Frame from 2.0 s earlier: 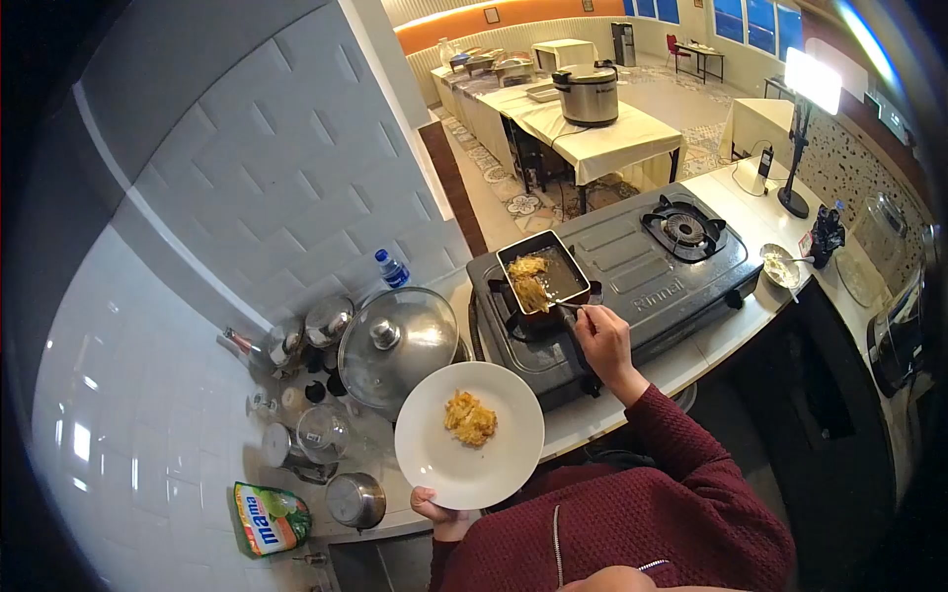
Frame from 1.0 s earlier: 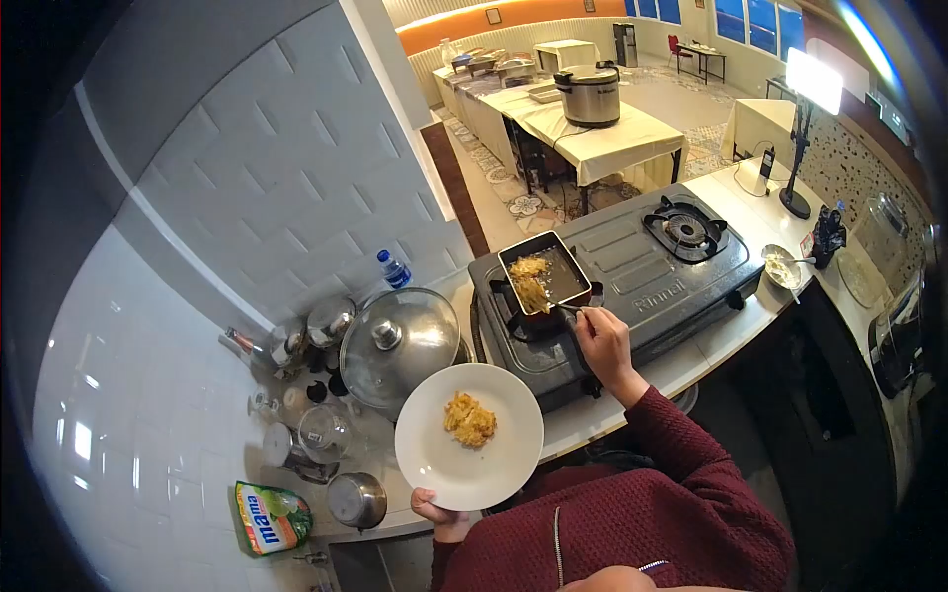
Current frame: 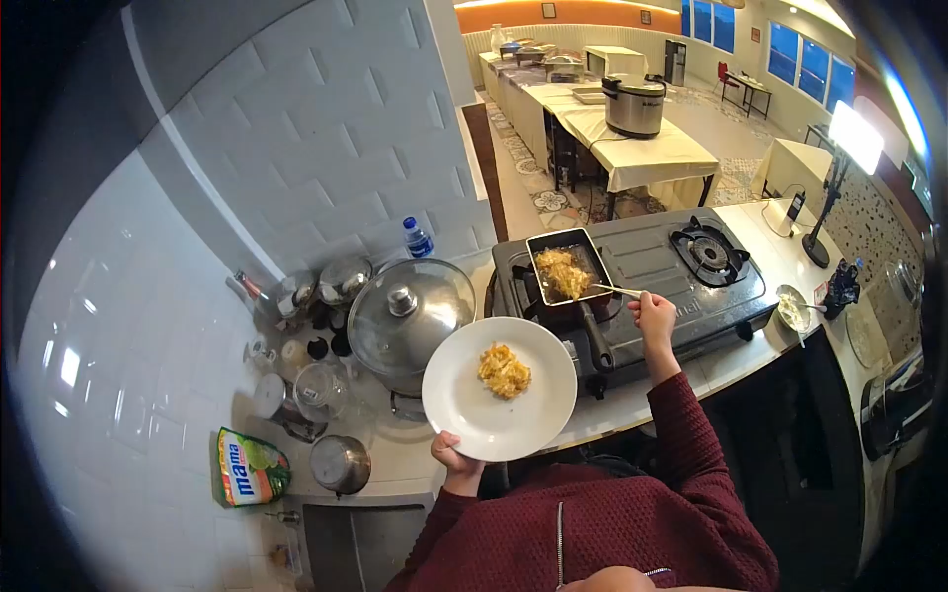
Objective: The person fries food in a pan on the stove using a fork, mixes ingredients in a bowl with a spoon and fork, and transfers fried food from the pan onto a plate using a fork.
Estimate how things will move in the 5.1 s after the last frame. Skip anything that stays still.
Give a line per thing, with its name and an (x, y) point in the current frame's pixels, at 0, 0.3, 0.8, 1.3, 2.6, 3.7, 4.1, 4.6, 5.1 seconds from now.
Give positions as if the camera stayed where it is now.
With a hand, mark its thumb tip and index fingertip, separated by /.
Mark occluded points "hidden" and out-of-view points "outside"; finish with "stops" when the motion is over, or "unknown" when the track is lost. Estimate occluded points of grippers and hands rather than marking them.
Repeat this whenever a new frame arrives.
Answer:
white round plate: (499, 389) (499, 382) (491, 379) (486, 382) (486, 382) (475, 400) stops
metal fork: (613, 289) (604, 290) (570, 330) (555, 334) (555, 353) (591, 254) (597, 253) (593, 259) (587, 259)
golden fried fritter: (567, 278) (554, 279) (519, 328) (501, 331) (475, 377) (463, 395) stops
left hand: (454, 440)/(462, 395) (461, 432)/(466, 393) (462, 432)/(464, 395) (456, 437)/(457, 397) (457, 432)/(457, 395) (433, 455)/(434, 411) stops
right hand: (645, 291)/(633, 304) (641, 291)/(632, 302) (612, 327)/(603, 346) (597, 334)/(586, 353) (612, 336)/(610, 350) (621, 247)/(615, 260) (627, 243)/(625, 255) (623, 251)/(618, 266) (615, 252)/(609, 266)

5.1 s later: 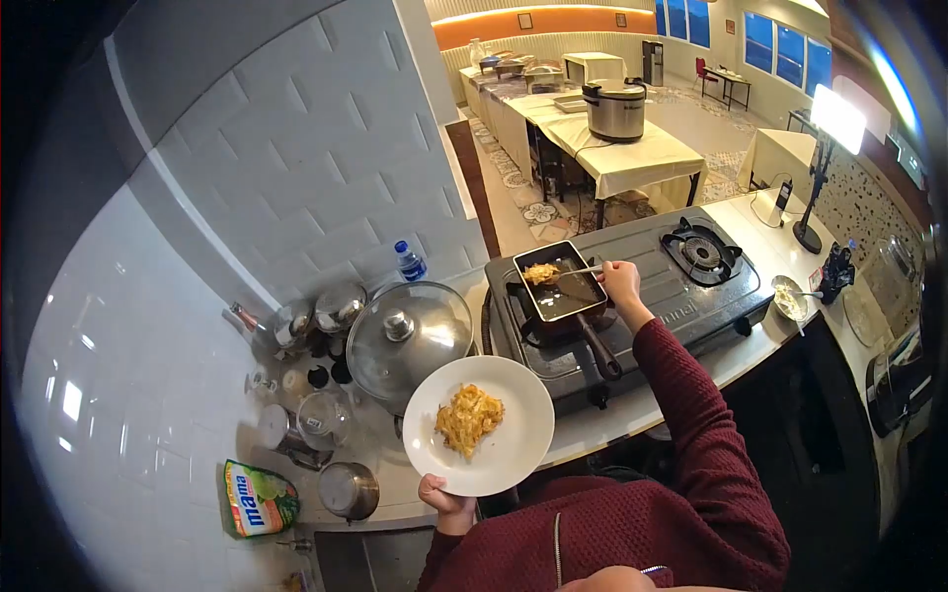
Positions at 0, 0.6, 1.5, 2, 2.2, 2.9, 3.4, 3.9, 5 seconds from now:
metal fork: (579, 271) (585, 270) (588, 274) (592, 306) (589, 306) (593, 264) (605, 266) (600, 281) (589, 282)
small golden fried fritter: (539, 274) (543, 272) (548, 279) (552, 299) (551, 297) (551, 299) (558, 304) (561, 302) (550, 290)
right hand: (606, 261)/(601, 276) (614, 261)/(608, 275) (619, 266)/(613, 281) (621, 298)/(618, 314) (619, 298)/(616, 313) (617, 242)/(624, 252) (625, 233)/(631, 243) (621, 264)/(621, 278) (616, 269)/(612, 284)

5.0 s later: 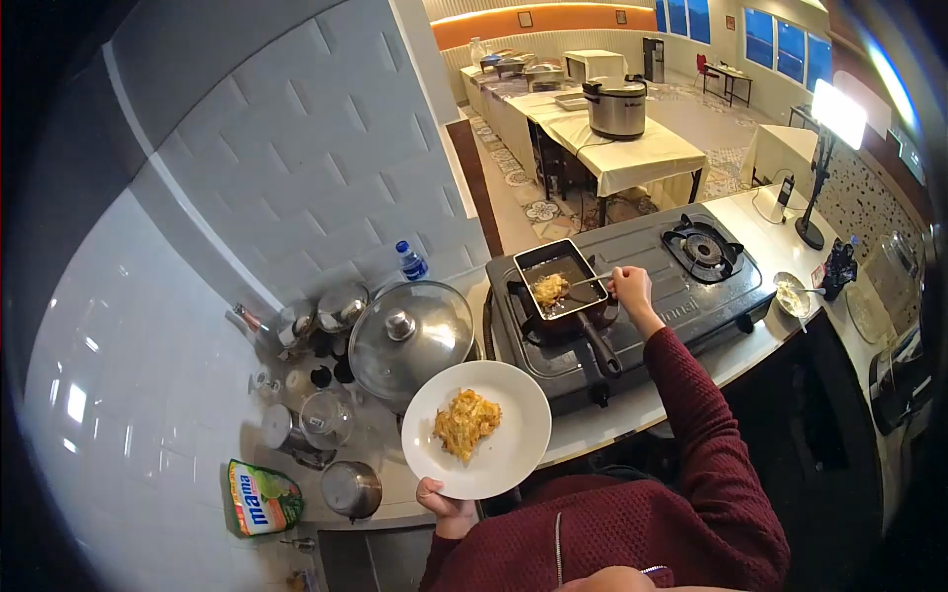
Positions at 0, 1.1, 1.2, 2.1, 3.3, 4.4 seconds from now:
metal fork: (590, 280) (585, 284) (585, 285) (591, 295) (584, 296) (580, 297)
right hand: (616, 267)/(612, 282) (612, 270)/(613, 286) (613, 271)/(613, 287) (618, 283)/(614, 297) (610, 287)/(607, 301) (607, 289)/(604, 303)

